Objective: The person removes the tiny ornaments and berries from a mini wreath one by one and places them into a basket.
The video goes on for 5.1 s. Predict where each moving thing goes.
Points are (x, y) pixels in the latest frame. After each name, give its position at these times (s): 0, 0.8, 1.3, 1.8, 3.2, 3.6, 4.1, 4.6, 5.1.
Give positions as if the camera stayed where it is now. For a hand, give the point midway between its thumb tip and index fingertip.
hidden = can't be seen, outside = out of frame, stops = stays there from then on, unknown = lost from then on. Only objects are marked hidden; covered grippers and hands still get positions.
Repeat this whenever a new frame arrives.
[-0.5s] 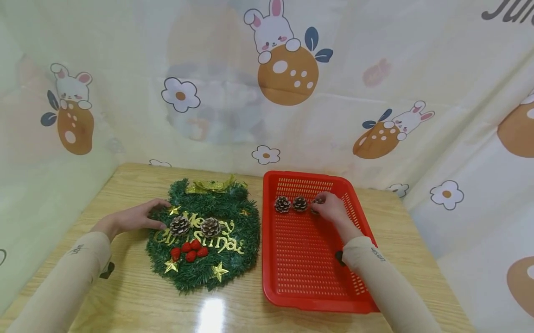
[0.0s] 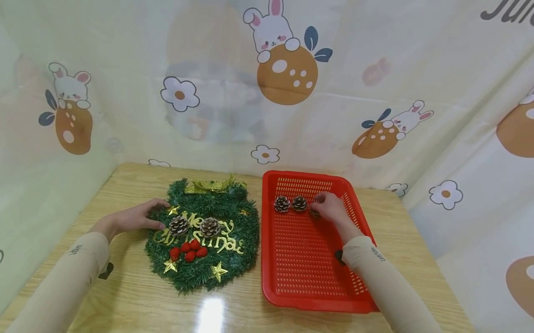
right hand: (320, 201) (297, 188) (270, 189) (249, 186) (201, 210) (206, 218) (211, 223) stops

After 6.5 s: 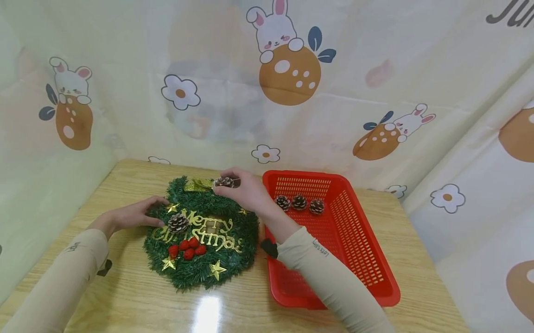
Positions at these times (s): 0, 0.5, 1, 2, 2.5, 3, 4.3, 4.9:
white-tipped pine cone: (225, 184) (247, 183) (266, 193) (290, 211) (283, 218) (282, 218) (286, 225) (286, 225)
right hand: (227, 182) (249, 182) (269, 192) (291, 210) (286, 217) (285, 217) (285, 191) (257, 178)

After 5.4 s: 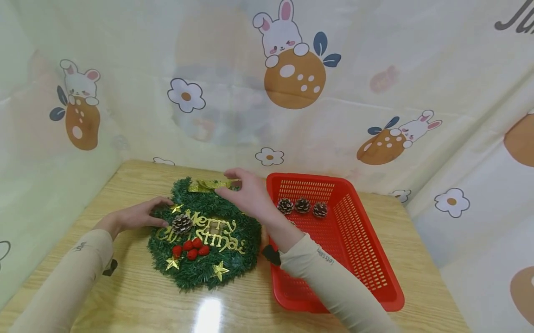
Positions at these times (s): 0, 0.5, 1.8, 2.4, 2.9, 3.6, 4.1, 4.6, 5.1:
white-tipped pine cone: (182, 225) (182, 225) (181, 221) (180, 221) (182, 220) (196, 205) (216, 190) (234, 188) (268, 190)
right hand: (230, 181) (206, 194) (188, 217) (188, 220) (190, 218) (203, 203) (221, 188) (240, 185) (274, 187)

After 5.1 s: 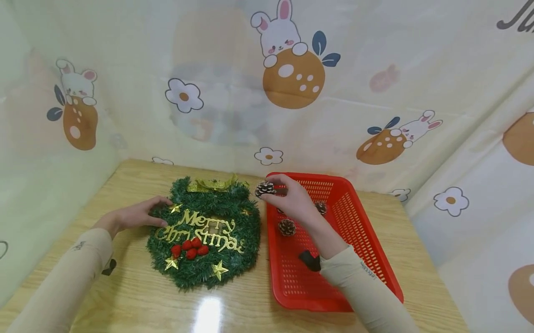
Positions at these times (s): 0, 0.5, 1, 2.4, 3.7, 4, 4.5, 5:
white-tipped pine cone: (266, 191) (288, 200) (301, 208) (306, 224) stops
right hand: (272, 187) (295, 198) (309, 208) (313, 207) (223, 195) (209, 208) (202, 219) (197, 226)

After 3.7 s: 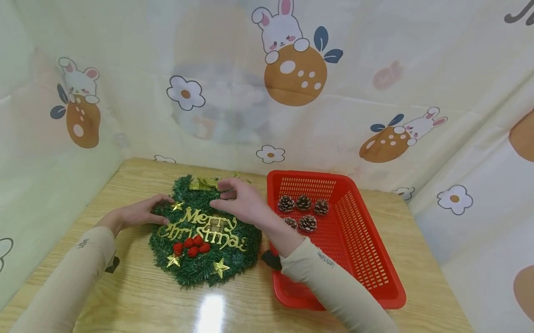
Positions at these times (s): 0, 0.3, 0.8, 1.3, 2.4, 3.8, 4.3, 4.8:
red berry: (198, 240) (198, 240) (198, 240) (198, 240) (194, 240) (217, 194) (245, 186) (276, 183)
right hand: (225, 193) (210, 207) (204, 217) (199, 224) (201, 239) (222, 195) (249, 187) (281, 185)

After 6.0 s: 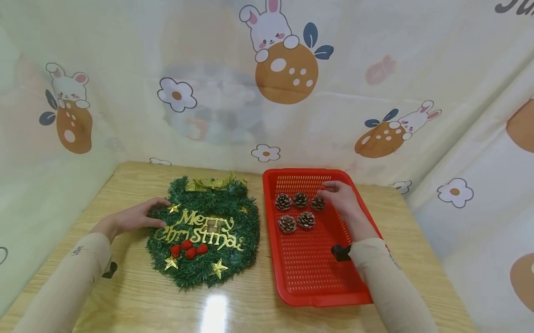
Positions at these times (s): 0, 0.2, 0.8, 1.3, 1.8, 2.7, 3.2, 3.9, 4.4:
right hand: (327, 187) (328, 188) (329, 190) (329, 190) (323, 184) (264, 170) (221, 185) (200, 218) (199, 233)

